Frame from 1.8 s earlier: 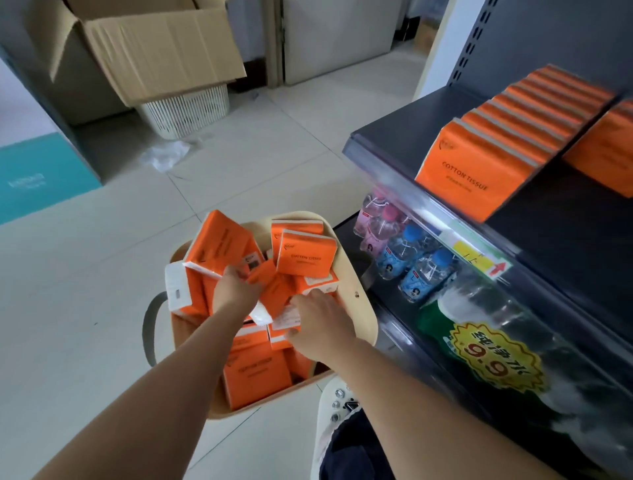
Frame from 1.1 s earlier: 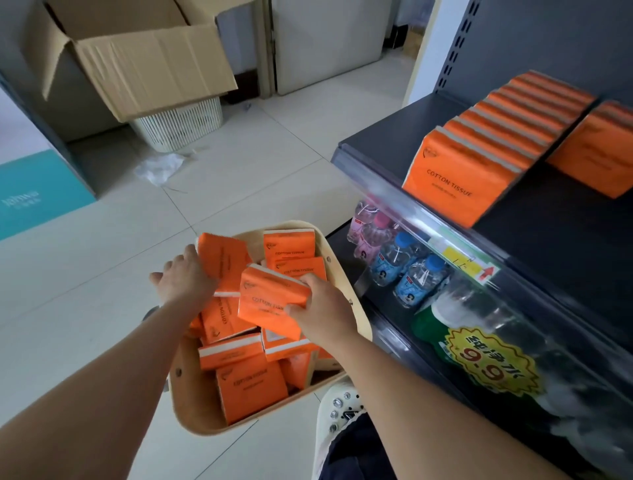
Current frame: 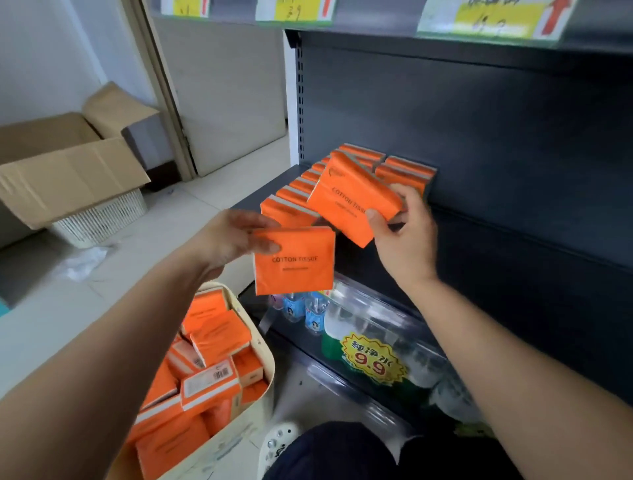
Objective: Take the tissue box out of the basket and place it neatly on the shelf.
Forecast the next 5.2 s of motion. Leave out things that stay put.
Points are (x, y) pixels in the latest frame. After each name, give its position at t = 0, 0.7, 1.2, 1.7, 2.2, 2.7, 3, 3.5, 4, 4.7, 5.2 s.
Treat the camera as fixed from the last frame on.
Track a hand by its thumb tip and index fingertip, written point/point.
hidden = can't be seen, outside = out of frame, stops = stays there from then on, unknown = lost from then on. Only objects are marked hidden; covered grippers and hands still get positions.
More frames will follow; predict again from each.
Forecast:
orange tissue pack: (353, 198) (397, 197) (403, 188) (398, 183) stops
orange tissue pack: (294, 260) (379, 224) (388, 211) (391, 210) (389, 202) stops
orange tissue pack: (210, 384) (210, 384) (210, 384) (210, 384) (210, 384) (210, 384) (214, 384) (232, 379) (210, 336) (249, 372) (268, 325)
orange tissue pack: (221, 337) (221, 337) (221, 337) (221, 337) (221, 337) (221, 337) (221, 337) (221, 337) (222, 339) (225, 340) (212, 312)
left hand: (278, 257)/(279, 235) (363, 212)/(376, 195) (367, 186)/(383, 176) (371, 202)/(380, 178) (329, 232)/(329, 205) (169, 341)/(167, 316) (172, 393)/(173, 374) (197, 385)/(202, 365) (186, 356)/(196, 340) (213, 346)/(206, 336) (204, 309)/(191, 293)
right hand: (368, 213)/(383, 190) (409, 210)/(421, 193) (418, 203)/(423, 188) (420, 215)/(430, 182) (365, 259)/(367, 236) (218, 357)/(226, 331) (217, 385)/(216, 368) (228, 381)/(228, 362) (202, 343)/(211, 326) (241, 346)/(249, 332) (270, 316)/(271, 293)

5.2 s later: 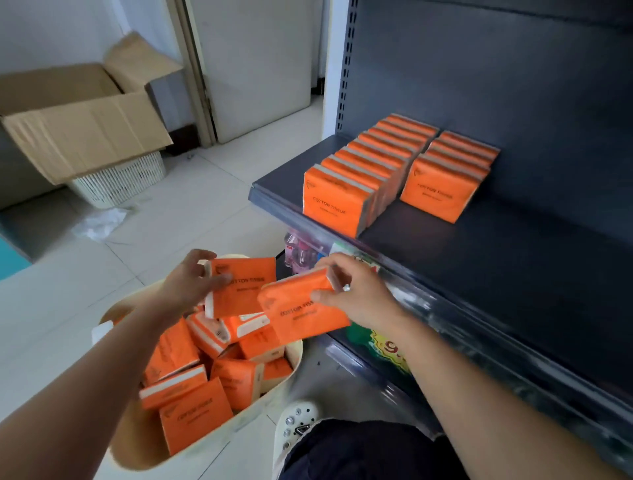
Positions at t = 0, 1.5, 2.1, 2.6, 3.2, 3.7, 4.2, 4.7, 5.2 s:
orange tissue pack: (302, 305) (441, 184) (436, 186) stops
orange tissue pack: (242, 286) (420, 213) (423, 214) (425, 206) stops
orange tissue pack: (103, 332) (103, 332) (103, 332) (103, 332) (105, 336) (140, 325) (229, 268) (251, 284) (253, 294)
orange tissue pack: hidden hidden hidden (251, 313) (251, 313) (251, 313) (228, 341) (235, 316) (210, 333)
left hand: (238, 282)/(223, 264) (403, 190)/(418, 169) (405, 212)/(412, 174) (256, 293)/(258, 264) (144, 357)/(134, 333) (109, 330)/(125, 315) (210, 321)/(208, 313) (249, 339)/(224, 309) (195, 312)/(186, 312)
right hand: (313, 297)/(315, 272) (461, 211)/(470, 185) (468, 226)/(476, 200) (310, 303)/(313, 284) (210, 372)/(218, 356) (181, 344)/(192, 323) (228, 286)/(240, 281) (260, 277)/(277, 270) (263, 290)/(275, 280)

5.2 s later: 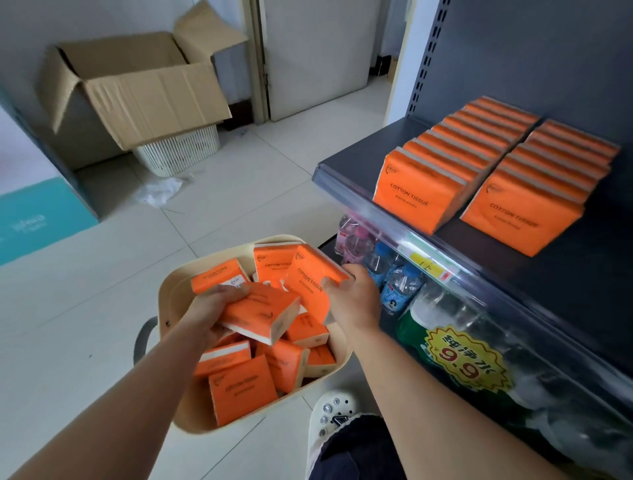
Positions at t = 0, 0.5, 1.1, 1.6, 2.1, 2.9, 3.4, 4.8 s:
orange tissue pack: (315, 280) (416, 252) (524, 225) (557, 222) (544, 215) (520, 200) stops
orange tissue pack: (259, 311) (316, 278) (409, 294) (505, 243) (493, 242) stops
orange tissue pack: (222, 357) (222, 357) (222, 357) (222, 357) (222, 357) (222, 357) (222, 357) (288, 320)
left hand: (252, 290)/(244, 288) (321, 246)/(321, 253) (463, 299)/(437, 277) (540, 243)/(602, 204) (512, 245)/(531, 218) (391, 293)/(410, 262) (229, 348)/(238, 323) (240, 390)/(229, 364)
right hand: (323, 277)/(335, 267) (424, 253)/(440, 225) (533, 231)/(558, 207) (547, 233)/(561, 212) (553, 246)/(565, 206) (500, 265)/(503, 228) (284, 343)/(290, 313) (291, 310)/(304, 294)

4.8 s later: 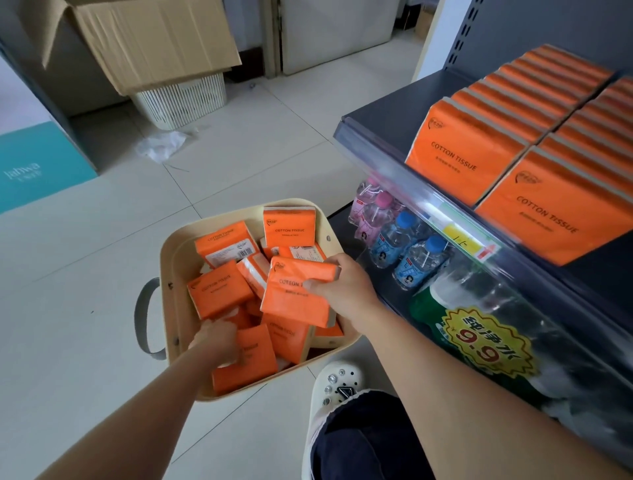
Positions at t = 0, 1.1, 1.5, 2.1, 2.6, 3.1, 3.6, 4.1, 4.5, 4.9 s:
orange tissue pack: (300, 291) outside outside outside outside outside outside stops
orange tissue pack: (244, 359) outside outside outside outside outside outside stops
orange tissue pack: (220, 290) (220, 290) (220, 290) (220, 290) (220, 290) (220, 290) (220, 290) (220, 290) (234, 286) (229, 286)
left hand: (245, 357)/(234, 330) (606, 237)/outside outside outside outside outside outside (380, 206)/(377, 176) (226, 296)/(227, 266) (238, 305)/(206, 264)
right hand: (304, 281)/(318, 264) outside outside outside outside outside outside (436, 251)/(439, 226) (292, 293)/(294, 266) (271, 303)/(280, 287)

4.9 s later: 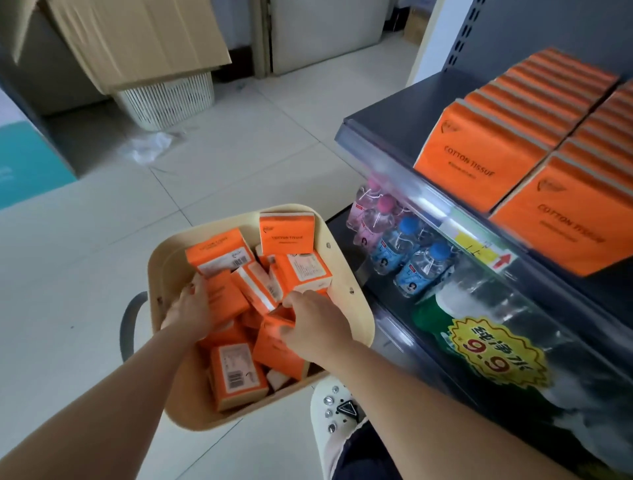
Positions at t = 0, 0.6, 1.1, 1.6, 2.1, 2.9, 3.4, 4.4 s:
orange tissue pack: (223, 297) (282, 292) (330, 283) (414, 254) outside outside outside outside
orange tissue pack: (281, 346) (279, 327) (285, 354) (331, 310) outside outside outside outside
left hand: (234, 318)/(199, 275) (274, 314)/(277, 275) (275, 357)/(279, 334) (325, 316)/(351, 286) outside outside outside outside
right hand: (272, 319)/(281, 300) (287, 304)/(299, 268) (331, 275)/(346, 254) (387, 241)/(409, 205) outside outside outside outside

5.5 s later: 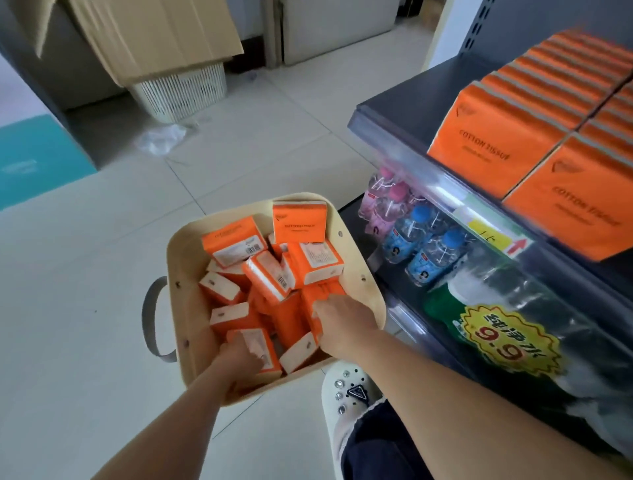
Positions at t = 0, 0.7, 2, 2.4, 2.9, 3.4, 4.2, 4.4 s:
orange tissue pack: (321, 300) (303, 279) (345, 277) (365, 245) (385, 224) (623, 163) outside outside
orange tissue pack: (267, 276) (263, 280) (305, 277) (310, 259) (367, 292) (494, 297) outside outside
left hand: (263, 363)/(241, 338) (255, 268)/(264, 294) (305, 258)/(302, 280) (313, 255)/(310, 249) (366, 285)/(374, 225) (503, 293)/(521, 213) outside outside
right hand: (317, 326)/(313, 314) (305, 290)/(319, 268) (350, 248)/(348, 254) (361, 242)/(374, 230) (387, 230)/(383, 225) outside outside outside

